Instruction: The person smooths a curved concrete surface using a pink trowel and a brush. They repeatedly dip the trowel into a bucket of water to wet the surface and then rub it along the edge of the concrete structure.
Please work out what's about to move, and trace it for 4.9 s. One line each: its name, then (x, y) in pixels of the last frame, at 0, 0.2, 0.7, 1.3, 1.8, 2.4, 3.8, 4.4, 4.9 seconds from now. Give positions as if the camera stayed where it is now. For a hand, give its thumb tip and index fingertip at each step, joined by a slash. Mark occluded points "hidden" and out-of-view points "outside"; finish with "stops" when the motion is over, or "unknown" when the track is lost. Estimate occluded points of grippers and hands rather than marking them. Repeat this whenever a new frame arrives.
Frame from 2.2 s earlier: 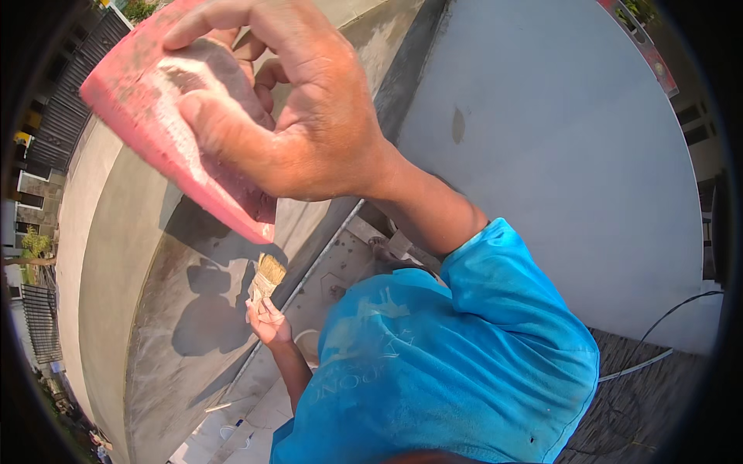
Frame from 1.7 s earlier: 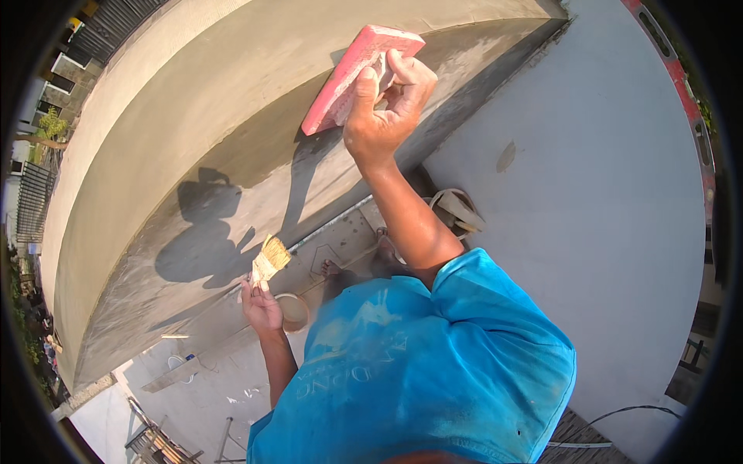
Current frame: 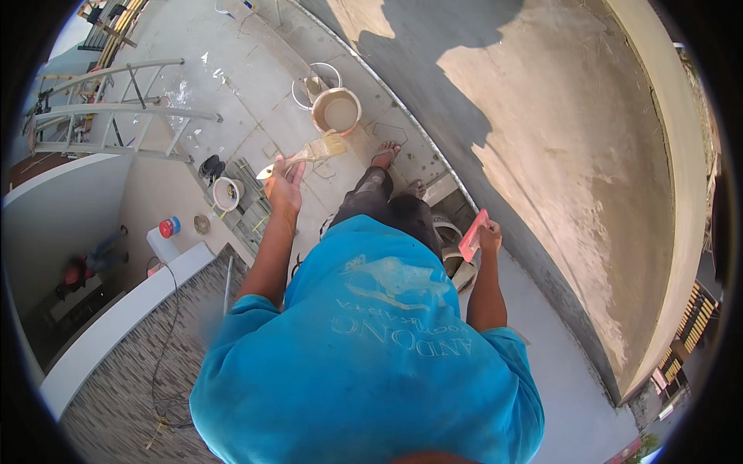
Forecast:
pink sponge float trowel: (472, 235) (474, 214) (469, 243) (411, 182) (416, 198) (400, 194) (406, 198) (436, 179) (449, 206)
wooden-handled paintbrush: (306, 154) (300, 147) (305, 131) (320, 116) (333, 115) (332, 122) (318, 114) (361, 116) (359, 105)
left hand: (280, 156)/(285, 155) (278, 147)/(282, 146) (292, 130)/(293, 130) (315, 114)/(316, 117) (332, 114)/(331, 115) (331, 121)/(328, 122) (295, 119)/(302, 120) (328, 119)/(339, 119) (324, 95)/(333, 100)
right hand: (481, 230)/(488, 226) (479, 204)/(484, 202) (476, 230)/(471, 233) (415, 178)/(419, 171) (419, 193)/(422, 191) (404, 189)/(406, 186) (411, 191)/(410, 189) (445, 167)/(435, 165) (459, 197)/(451, 193)

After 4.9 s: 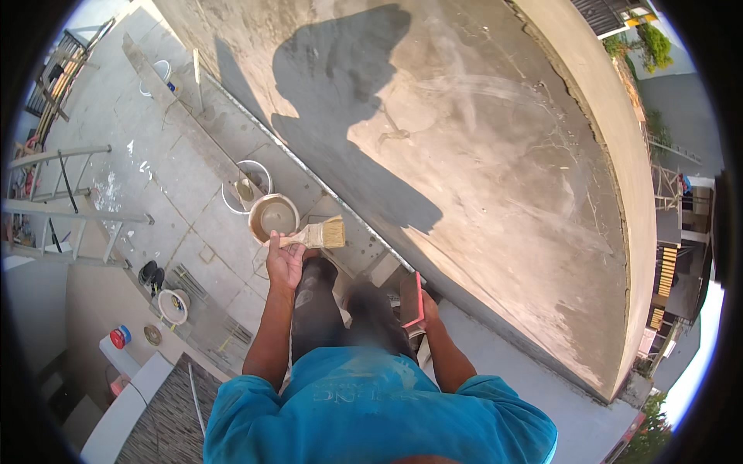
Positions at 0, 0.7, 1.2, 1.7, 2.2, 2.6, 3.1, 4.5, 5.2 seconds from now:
pink sponge float trowel: (412, 299) (388, 314) (408, 349) (417, 342) (421, 347) (399, 343) (401, 328) (437, 356) (572, 401)
wooden-handled paintbrush: (310, 237) (419, 294) (456, 304) (411, 317) (407, 321) (409, 322) (398, 313) (411, 316) (388, 277)
left hand: (271, 232)/(281, 235) (433, 279)/(433, 264) (479, 306)/(472, 288) (426, 312)/(420, 305) (424, 315)/(416, 308) (429, 315)/(419, 306) (422, 305)/(406, 298) (426, 312)/(413, 304) (400, 268)/(394, 262)
right hand: (420, 288)/(411, 286) (394, 319)/(392, 314) (410, 354)/(409, 349) (418, 350)/(418, 348) (424, 361)/(425, 358) (409, 345)/(405, 342) (408, 329)/(403, 329) (443, 365)/(445, 349) (576, 405)/(582, 405)

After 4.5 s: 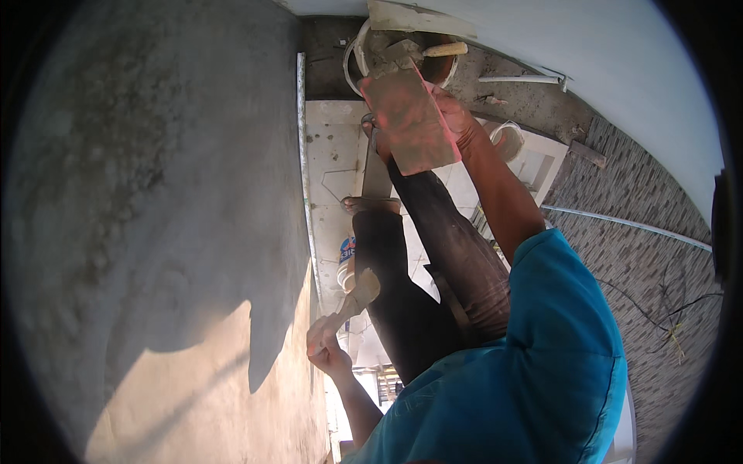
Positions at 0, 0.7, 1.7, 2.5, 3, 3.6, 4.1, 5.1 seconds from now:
wooden-handled paintbrush: (347, 307) (327, 362) (370, 351) (369, 342) (358, 340) (358, 341) (362, 331) (366, 318)
left hand: (328, 329)/(331, 321) (313, 368)/(312, 361) (353, 359)/(365, 355) (352, 351)/(361, 346) (344, 350)/(351, 347) (345, 348)/(356, 347) (348, 342)/(357, 338) (349, 330)/(360, 322)

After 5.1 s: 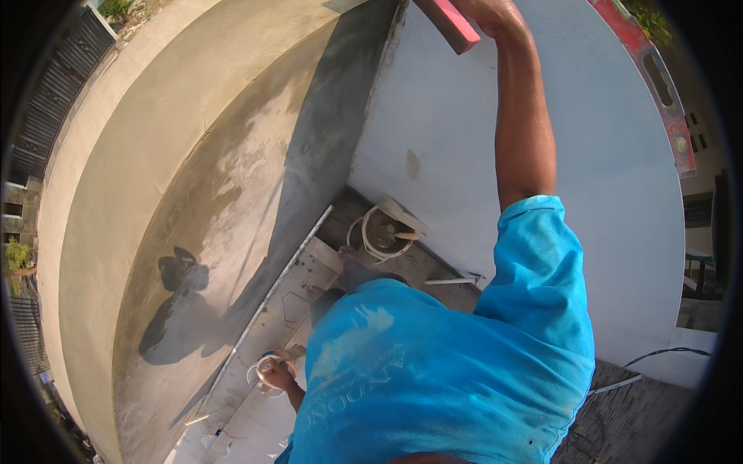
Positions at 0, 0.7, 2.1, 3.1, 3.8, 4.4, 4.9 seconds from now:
pink sponge float trowel: (447, 20) (449, 4) (437, 23) (374, 31) (367, 70) (329, 102) (339, 47)
wooden-handled paintbrush: (284, 357) (292, 360) (289, 359) (283, 366) (279, 364) (274, 360) (249, 329)
left hand: (268, 357)/(277, 361) (277, 360)/(283, 364) (274, 360)/(282, 365) (265, 365)/(273, 371) (265, 363)/(273, 368) (260, 362)/(265, 366) (238, 334)/(238, 332)
right hand: outside outside outside (391, 10)/outside (370, 57)/(372, 31) (339, 82)/(348, 63) (347, 36)/(355, 25)

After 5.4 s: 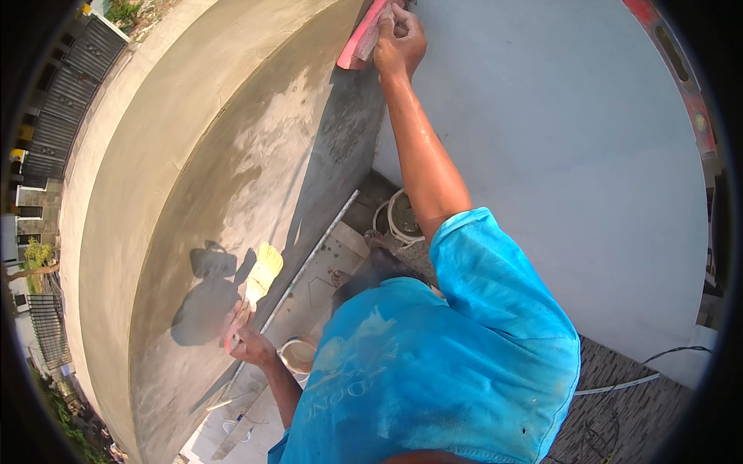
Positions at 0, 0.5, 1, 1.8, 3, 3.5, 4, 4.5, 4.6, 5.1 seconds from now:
pink sponge float trowel: (363, 35) (339, 21) (300, 62) (320, 217) (271, 66) (413, 12) (374, 22) (358, 16) (281, 86) (280, 86)
wooden-handled paintbrush: (255, 285) (282, 264) (252, 282) (280, 254) (281, 282) (281, 279) (284, 283) (277, 287) stops
left hand: (239, 323)/(233, 312) (284, 306)/(271, 302) (251, 315)/(242, 308) (281, 325)/(271, 321) (284, 309)/(275, 305) (279, 313)/(272, 308) (286, 315)/(277, 312) (274, 316)/(269, 311) stops
right hand: (372, 27)/(380, 18) (364, 3)/outside (322, 40)/(333, 23) (311, 190)/(295, 172) (272, 35)/(267, 27) outside (385, 10)/outside (367, 8)/outside (291, 87)/(300, 55) (295, 83)/(303, 56)

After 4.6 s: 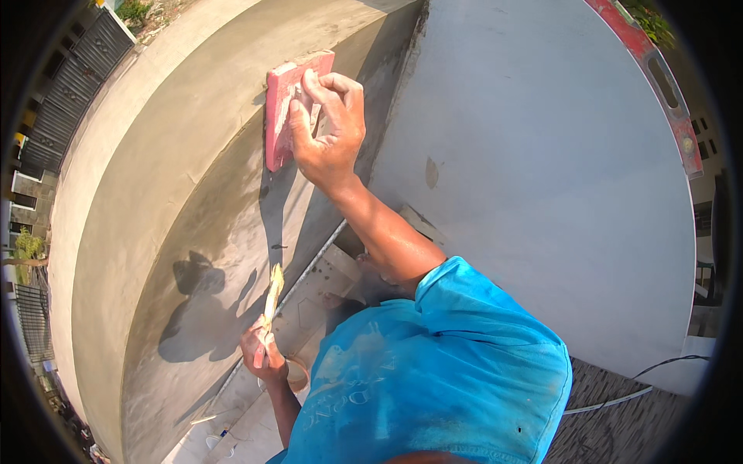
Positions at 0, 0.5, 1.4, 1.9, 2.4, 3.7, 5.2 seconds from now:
pink sponge float trowel: (290, 107) (288, 107) (255, 254) (350, 132) (318, 118) (298, 189) (322, 87)
right hand: (299, 108)/(311, 78) (303, 105)/(313, 79) (267, 206)/(256, 180) (354, 106)/(349, 96) (326, 121)/(336, 88) (307, 167)/(311, 146) (332, 74)/(343, 61)

